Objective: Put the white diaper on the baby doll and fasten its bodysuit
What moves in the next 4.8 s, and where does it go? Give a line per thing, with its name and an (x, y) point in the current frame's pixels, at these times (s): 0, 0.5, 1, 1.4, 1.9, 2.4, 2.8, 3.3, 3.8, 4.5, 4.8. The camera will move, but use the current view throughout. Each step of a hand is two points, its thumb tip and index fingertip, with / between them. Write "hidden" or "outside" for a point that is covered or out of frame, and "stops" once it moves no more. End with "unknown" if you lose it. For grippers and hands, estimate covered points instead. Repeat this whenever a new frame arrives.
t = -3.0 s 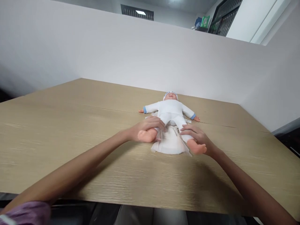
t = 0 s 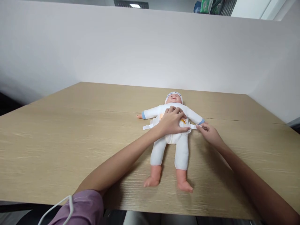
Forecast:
white diaper: (174, 131) (173, 129) (169, 129) (169, 129) (171, 130) (171, 130) (167, 132) (173, 130) stops
left hand: (189, 129)/(186, 120) (176, 123)/(176, 109) (154, 127)/(150, 125) (150, 120)/(145, 124) (168, 114)/(163, 120) (164, 115)/(161, 113) (160, 117)/(158, 117) (170, 141)/(164, 143) (170, 142)/(165, 144) (169, 141)/(163, 138) (167, 139)/(161, 132)
right hand: (195, 125)/(199, 131) (180, 120)/(182, 118) (162, 121)/(166, 120) (161, 121)/(166, 117) (161, 121)/(166, 120) (166, 115)/(170, 120) (171, 118)/(170, 117) (178, 145)/(182, 147) (175, 147)/(175, 144) (177, 144)/(181, 139) (180, 140)/(183, 139)

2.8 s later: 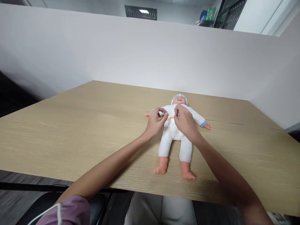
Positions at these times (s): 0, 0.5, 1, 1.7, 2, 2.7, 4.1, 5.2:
baby doll in white bodysuit: (177, 124) (177, 124) (177, 124) (177, 124) (177, 124) (177, 124) outside outside
white diaper: (174, 128) (178, 127) (179, 127) (179, 127) (179, 128) (179, 128) outside outside
left hand: (168, 115)/(166, 115) (176, 137)/(170, 139) (176, 138)/(171, 140) (175, 137)/(169, 134) (173, 135)/(168, 129) (174, 132)/(170, 133) outside outside
right hand: (178, 116)/(177, 116) (182, 141)/(185, 143) (180, 142)/(180, 141) (181, 140)/(185, 136) (185, 136)/(187, 136) (185, 136)/(186, 138) (216, 219)/(203, 201) outside

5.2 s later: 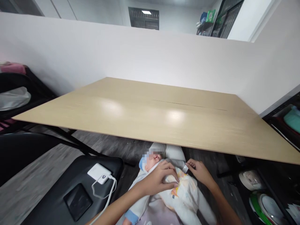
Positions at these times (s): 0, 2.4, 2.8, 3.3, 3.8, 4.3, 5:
baby doll in white bodysuit: (166, 189) (165, 188) (165, 187) (166, 192) (184, 148) (177, 127) (176, 106)
white diaper: (183, 194) (175, 152) (176, 150) hidden hidden hidden hidden
left hand: (179, 188)/(178, 183) (190, 214)/(195, 193) (193, 215)/(199, 195) (137, 190)/(131, 175) (161, 134)/(162, 126) (162, 114)/(159, 112) (159, 99)/(158, 95)
right hand: (185, 164)/(186, 169) (185, 161)/(189, 158) (170, 164)/(168, 158) (175, 162)/(173, 151) (199, 135)/(200, 131) (192, 120)/(194, 119) (192, 105)/(194, 102)

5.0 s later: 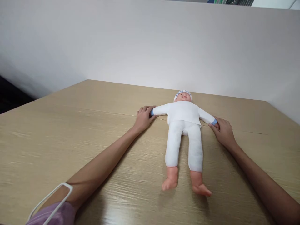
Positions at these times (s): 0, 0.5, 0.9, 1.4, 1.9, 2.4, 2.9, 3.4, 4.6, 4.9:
left hand: (157, 115)/(156, 107) (167, 131)/(165, 125) unknown
right hand: (211, 124)/(211, 118) (208, 134)/(216, 119) unknown

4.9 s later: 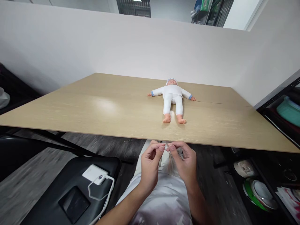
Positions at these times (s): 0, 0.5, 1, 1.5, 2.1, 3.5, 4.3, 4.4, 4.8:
white diaper: (171, 161) (171, 161) (171, 161) (171, 161) (171, 161) (182, 164) (172, 134) (172, 132) (172, 137)
left hand: (163, 147)/(165, 148) (167, 148)/(167, 147) (167, 150)/(169, 148) (167, 151)/(170, 149) (167, 151)/(169, 150) (181, 182)/(184, 171) unknown
right hand: (170, 146)/(167, 148) (170, 148)/(168, 147) (172, 148)/(168, 147) (171, 149)/(168, 148) (171, 150)/(167, 147) (188, 176)/(190, 160) unknown

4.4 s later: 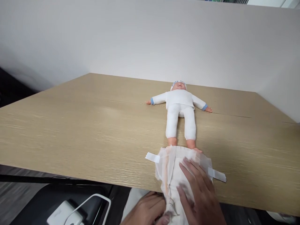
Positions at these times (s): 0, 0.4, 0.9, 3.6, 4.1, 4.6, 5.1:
baby doll in white bodysuit: (180, 108) (180, 108) (180, 108) (179, 101) (176, 102) (178, 105) (178, 105)
white diaper: (182, 178) (183, 183) (181, 184) (179, 128) (179, 128) (181, 130) (179, 127)
right hand: (185, 186)/(181, 168) (184, 183)/(171, 162) (184, 184)/(173, 159) unknown

